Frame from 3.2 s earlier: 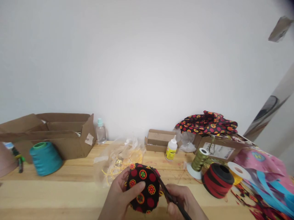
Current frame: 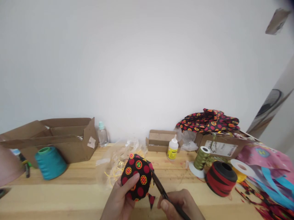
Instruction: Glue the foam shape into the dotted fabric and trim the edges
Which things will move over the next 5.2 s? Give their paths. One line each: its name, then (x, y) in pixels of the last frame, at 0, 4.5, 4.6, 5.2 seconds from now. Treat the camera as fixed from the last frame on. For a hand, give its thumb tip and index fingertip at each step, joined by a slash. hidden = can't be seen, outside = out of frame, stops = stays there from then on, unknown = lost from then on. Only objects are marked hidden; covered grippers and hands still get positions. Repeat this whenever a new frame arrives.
foam shape wrapped in dotted fabric: (137, 177) (142, 183) (141, 183) (145, 183)
black scissors: hidden (174, 195) (174, 194) (179, 187)
left hand: (141, 174)/(138, 161) (148, 180)/(146, 174) (147, 178)/(144, 173) (150, 180)/(149, 173)

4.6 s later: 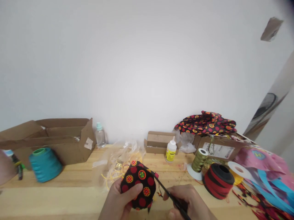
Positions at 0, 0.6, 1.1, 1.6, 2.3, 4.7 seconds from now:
foam shape wrapped in dotted fabric: (139, 186) (142, 185) (148, 190) (147, 190) (141, 181) (139, 184)
black scissors: (171, 197) (177, 190) (168, 199) (177, 196) (177, 187) (165, 202)
left hand: (144, 181)/(142, 175) (148, 183)/(147, 175) (156, 189)/(151, 183) (154, 187)/(152, 179) (150, 182)/(146, 172) (145, 184)/(146, 180)
right hand: (166, 214)/(164, 197) (164, 192)/(166, 177) (172, 192)/(162, 180) (165, 192)/(166, 178) (166, 185)/(166, 175) (163, 203)/(152, 210)

